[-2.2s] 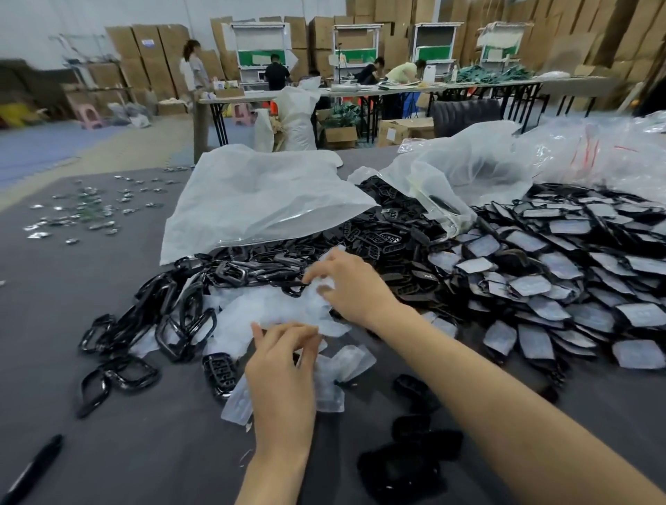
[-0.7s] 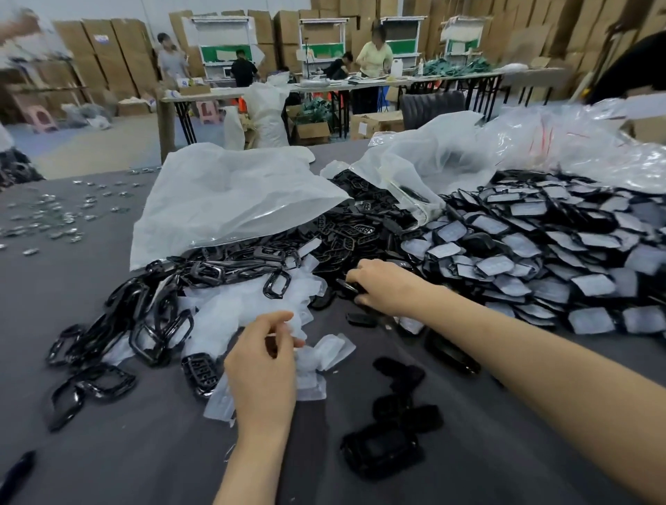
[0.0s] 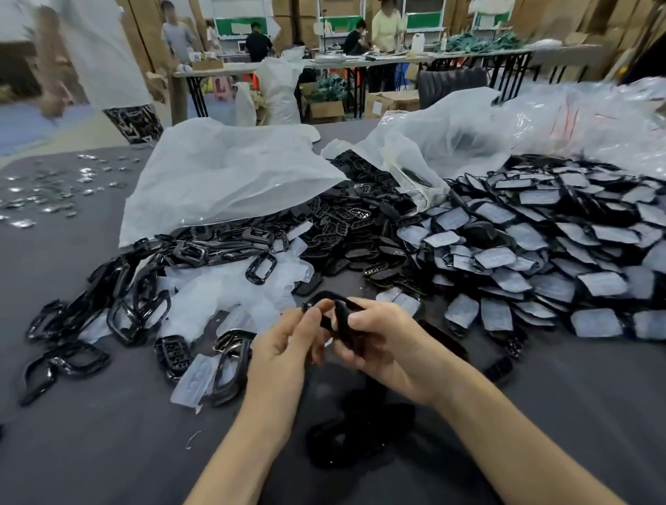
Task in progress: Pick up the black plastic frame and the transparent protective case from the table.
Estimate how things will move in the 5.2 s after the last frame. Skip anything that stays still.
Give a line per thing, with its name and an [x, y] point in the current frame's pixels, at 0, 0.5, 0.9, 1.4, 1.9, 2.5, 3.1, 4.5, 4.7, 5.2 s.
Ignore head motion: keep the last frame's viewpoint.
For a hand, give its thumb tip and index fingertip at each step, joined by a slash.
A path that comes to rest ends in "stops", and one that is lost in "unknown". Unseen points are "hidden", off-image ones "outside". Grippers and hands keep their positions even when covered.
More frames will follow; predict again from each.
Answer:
glossy black plastic frame: [329, 310] [313, 314] [317, 314] [320, 321] [316, 315] [317, 314] [316, 312] [321, 338] [323, 360] [330, 363]
black button insert: [344, 323] [340, 321] [356, 305] [352, 298] [354, 296] [357, 289] [361, 281] [338, 323] [323, 355] [331, 356]
left hand: [322, 308]/[333, 333] [298, 300]/[312, 304] [294, 298]/[317, 309] [296, 299]/[320, 313] [295, 302]/[314, 308] [297, 301]/[316, 307] [300, 300]/[315, 305] [292, 298]/[322, 340] [312, 308]/[321, 353] [317, 310]/[325, 348]
right hand: [345, 321]/[317, 318] [335, 321]/[327, 317] [356, 299]/[358, 293] [351, 298]/[351, 291] [352, 300]/[359, 296] [362, 291]/[365, 292] [353, 291]/[363, 276] [342, 315]/[332, 307] [325, 345]/[330, 335] [324, 339]/[324, 326]

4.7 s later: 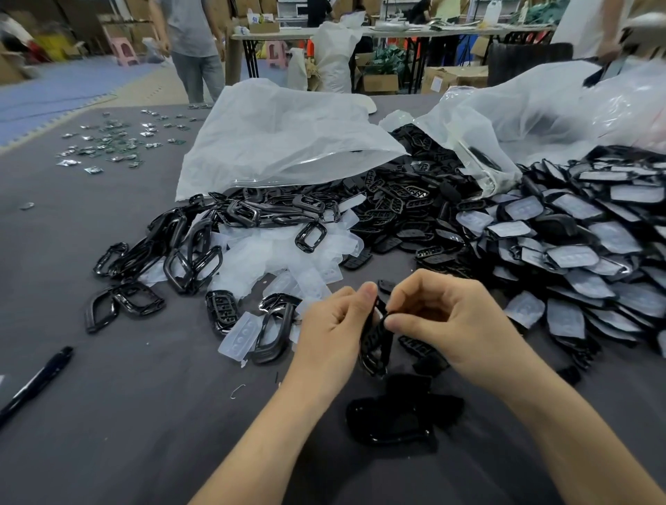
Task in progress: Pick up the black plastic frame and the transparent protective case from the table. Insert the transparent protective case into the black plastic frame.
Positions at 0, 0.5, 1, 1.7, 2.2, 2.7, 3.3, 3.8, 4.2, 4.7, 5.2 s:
glossy black plastic frame: [375, 338] [381, 342] [391, 316] [366, 293] [364, 292] [368, 295] [379, 301] [370, 299] [382, 302] [394, 304] [403, 320]
black button insert: [377, 333] [383, 336] [395, 314] [370, 293] [368, 292] [373, 295] [382, 302] [372, 299] hidden hidden hidden
translucent protective cover: hidden hidden hidden [409, 281] [414, 276] [406, 291] [424, 299] [423, 292] [391, 310] [393, 310] [402, 322]
left hand: [370, 283]/[370, 331] [374, 286]/[374, 326] [391, 305]/[399, 318] [366, 287]/[381, 289] [362, 284]/[377, 295] [365, 286]/[389, 288] [380, 290]/[397, 294] [367, 292]/[379, 284] [396, 310]/[396, 287] [406, 322]/[409, 291] [419, 336]/[431, 310]
right hand: [379, 323]/[387, 314] [377, 317]/[381, 303] [399, 278]/[398, 288] [423, 277]/[426, 266] [429, 271]/[435, 265] [421, 285]/[403, 287] [400, 301]/[395, 292] [410, 276]/[421, 274] [388, 291]/[396, 297] [388, 294]/[407, 291] [402, 306]/[403, 297]

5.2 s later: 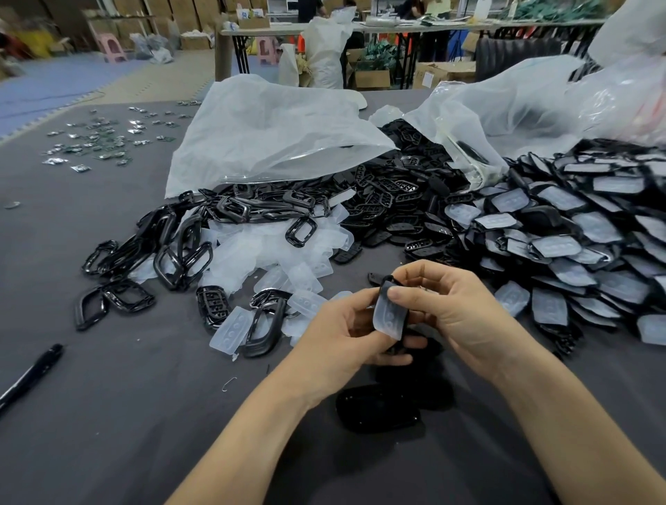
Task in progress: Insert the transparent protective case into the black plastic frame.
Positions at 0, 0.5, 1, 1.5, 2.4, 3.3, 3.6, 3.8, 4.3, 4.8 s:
glossy black plastic frame: [390, 310] [384, 301] [384, 307] [382, 298] [377, 297] [382, 300] [381, 301] [384, 303] [391, 303] [386, 284]
translucent protective cover: [389, 312] [382, 304] [384, 309] [383, 299] [379, 298] [385, 301] [384, 302] [387, 304] [392, 303] hidden
left hand: [406, 325]/[418, 300] [404, 322]/[419, 308] [378, 292]/[403, 298] [364, 293]/[380, 288] [369, 292]/[380, 285] [375, 296]/[386, 288] [376, 296]/[388, 285] [381, 300]/[397, 287] [406, 312]/[409, 288] [364, 281]/[392, 275]
right hand: [389, 296]/[390, 287] [392, 294]/[383, 289] [388, 287]/[388, 287] [390, 279]/[390, 282] [391, 286]/[384, 282] [396, 295]/[387, 288] [396, 295]/[386, 289] [397, 297]/[388, 289] [404, 289]/[403, 282] [412, 263]/[409, 278]

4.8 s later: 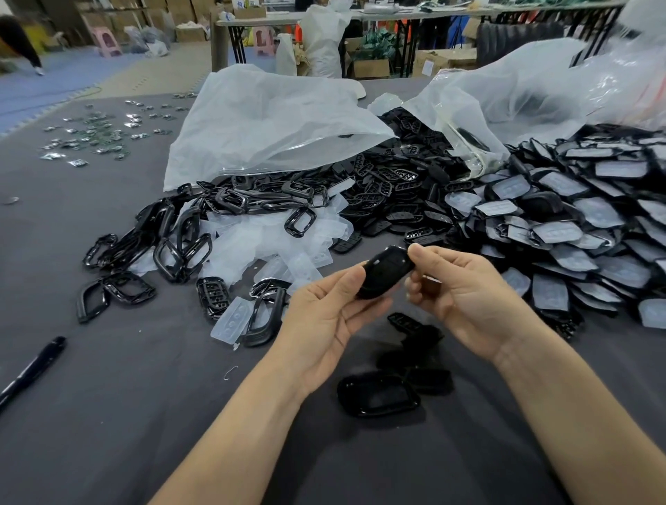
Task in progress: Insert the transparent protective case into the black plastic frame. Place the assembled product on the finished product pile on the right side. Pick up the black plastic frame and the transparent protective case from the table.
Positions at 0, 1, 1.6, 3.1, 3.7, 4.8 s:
glossy black plastic frame: [300, 221] [300, 221] [300, 221] [300, 221] [300, 221] [394, 272]
black button insert: hidden hidden hidden [386, 274] [377, 268] [452, 250]
left hand: [362, 270]/[391, 262] [366, 275]/[385, 266] [366, 276]/[387, 270] [306, 299]/[346, 257] [305, 261]/[320, 225] [375, 281]/[395, 270]
right hand: [410, 251]/[408, 266] [398, 264]/[399, 268] [390, 262]/[392, 270] [591, 209]/[589, 208] [373, 262]/[372, 252] [430, 256]/[427, 240]

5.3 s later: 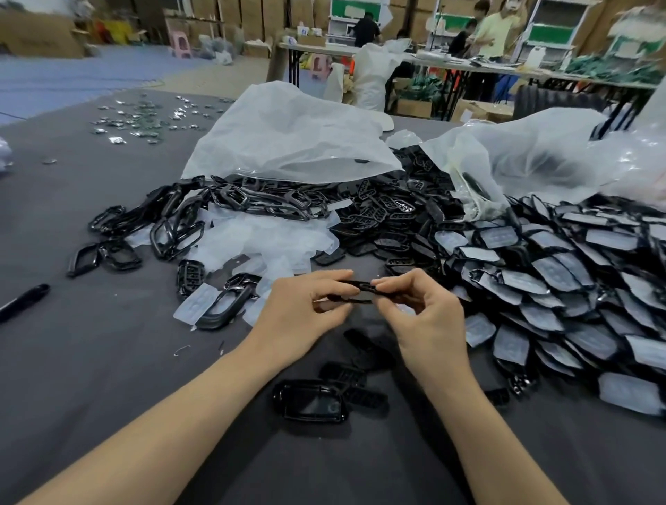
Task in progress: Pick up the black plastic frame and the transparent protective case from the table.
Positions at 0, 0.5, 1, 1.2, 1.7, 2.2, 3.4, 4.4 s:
glossy black plastic frame: [349, 293] [354, 288] [355, 290] [351, 281] [346, 274] [345, 273] [363, 270] [352, 264]
black button insert: [364, 286] [361, 288] [360, 291] [359, 287] [373, 268] [378, 266] [367, 283] [353, 277]
left hand: [345, 306]/[358, 290] [350, 294]/[359, 288] [351, 293]/[361, 287] [348, 295]/[358, 282] [349, 291]/[345, 275] [350, 285]/[343, 273] [344, 289]/[360, 282] [343, 286]/[348, 274]
right hand: [376, 299]/[378, 296] [375, 295]/[378, 273] [375, 291]/[371, 282] [379, 290]/[377, 281] [401, 277]/[399, 285] [406, 275]/[402, 284] [383, 295]/[383, 286] [370, 288]/[373, 281]

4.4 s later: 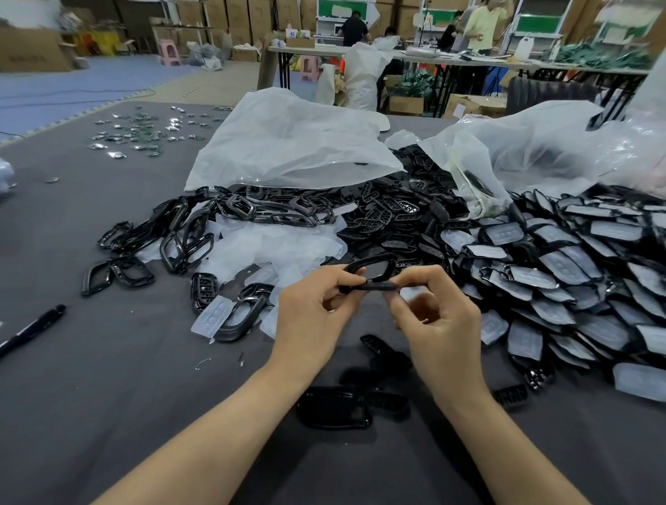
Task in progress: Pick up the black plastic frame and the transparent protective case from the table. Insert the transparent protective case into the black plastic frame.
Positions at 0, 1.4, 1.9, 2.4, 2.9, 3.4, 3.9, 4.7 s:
glossy black plastic frame: [368, 271] [388, 273] [399, 272] [403, 277] [367, 290] [379, 304] [383, 311] [388, 314]
black button insert: [375, 285] [401, 275] [404, 275] [412, 278] [385, 292] [383, 302] [385, 310] [390, 313]
left hand: [359, 292]/[365, 280] [385, 295]/[392, 280] [378, 292]/[390, 280] [408, 312]/[395, 303] [365, 289]/[381, 279] [380, 307]/[396, 299] [386, 314]/[402, 301] [387, 318]/[391, 314]
right hand: [387, 293]/[391, 287] [395, 291]/[397, 292] [393, 295]/[400, 302] [403, 291]/[417, 299] [391, 305]/[394, 307] [391, 315]/[400, 317] [379, 302]/[376, 297] [380, 301]/[384, 300]

